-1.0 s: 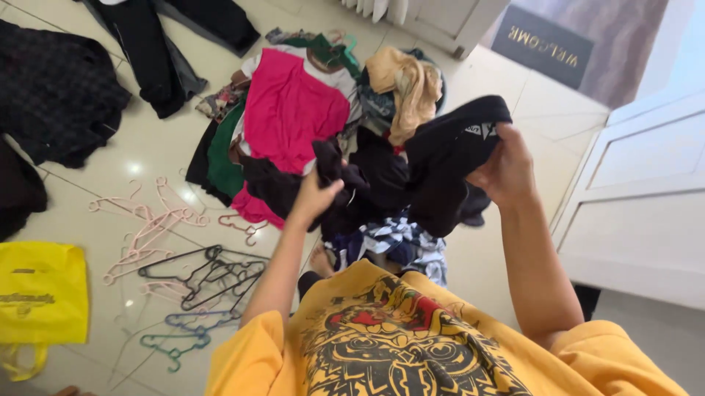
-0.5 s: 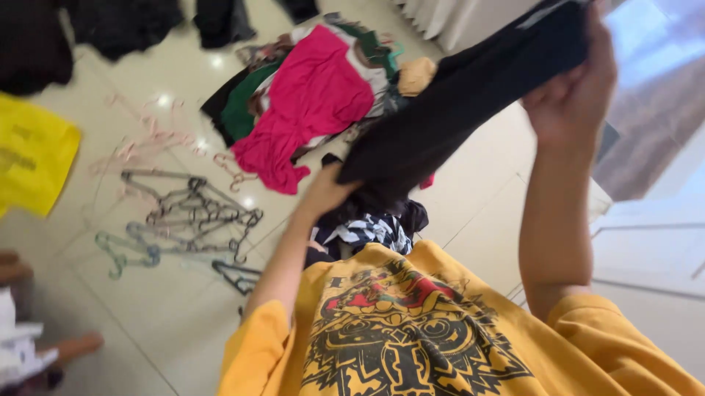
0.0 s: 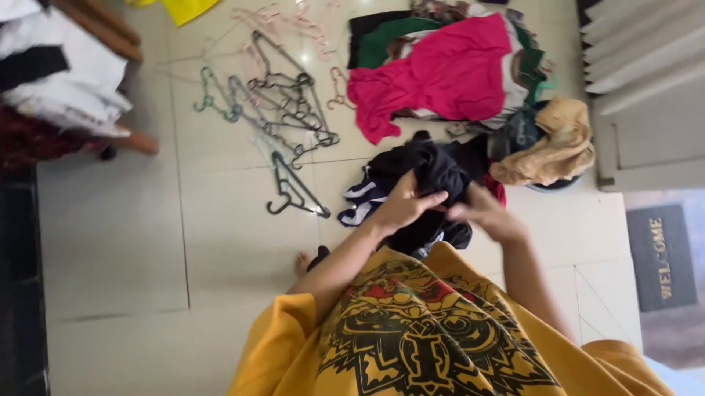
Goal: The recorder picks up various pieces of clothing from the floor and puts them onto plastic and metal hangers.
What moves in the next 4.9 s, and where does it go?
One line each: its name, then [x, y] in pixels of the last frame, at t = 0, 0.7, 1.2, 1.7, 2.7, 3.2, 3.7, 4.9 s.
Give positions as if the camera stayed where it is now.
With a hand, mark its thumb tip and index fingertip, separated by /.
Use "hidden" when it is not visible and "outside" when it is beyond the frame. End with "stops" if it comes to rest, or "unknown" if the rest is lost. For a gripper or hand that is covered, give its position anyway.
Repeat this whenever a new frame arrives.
black garment with white logo: [438, 181] [223, 261] [275, 303] [223, 211] [70, 152] [40, 86] [89, 61] [204, 115]
left hand: [445, 195]/[446, 173] [246, 239]/[252, 224] outside/[374, 376] [126, 189]/[121, 186] outside outside/[1, 62] [31, 76]/[47, 72] [181, 127]/[180, 123]
right hand: [454, 202]/[453, 171] [287, 247]/[282, 242] [172, 259]/[164, 268] [302, 213]/[296, 209] [150, 155]/[135, 139] [41, 47]/[63, 44] [44, 97]/[76, 79] [262, 160]/[265, 156]

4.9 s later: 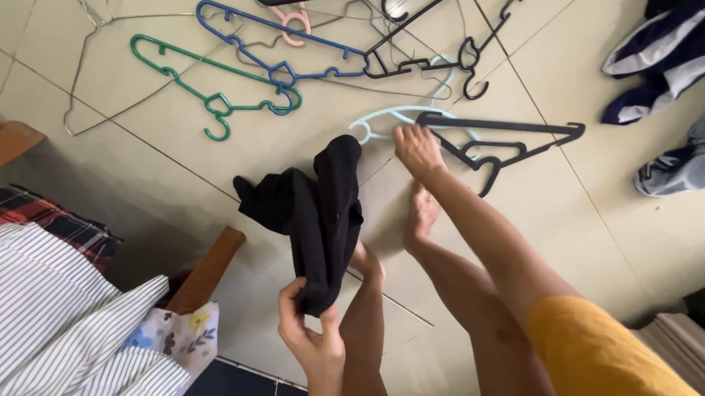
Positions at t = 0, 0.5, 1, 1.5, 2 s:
black garment with white logo: [316, 215] [330, 280] outside hidden hidden
pale mint plastic hanger: [410, 117] [490, 174] hidden hidden hidden
left hand: [329, 300]/[308, 282] [266, 392]/[244, 369] outside unknown
right hand: [405, 143]/[402, 132] [468, 182]/[463, 162] outside unknown

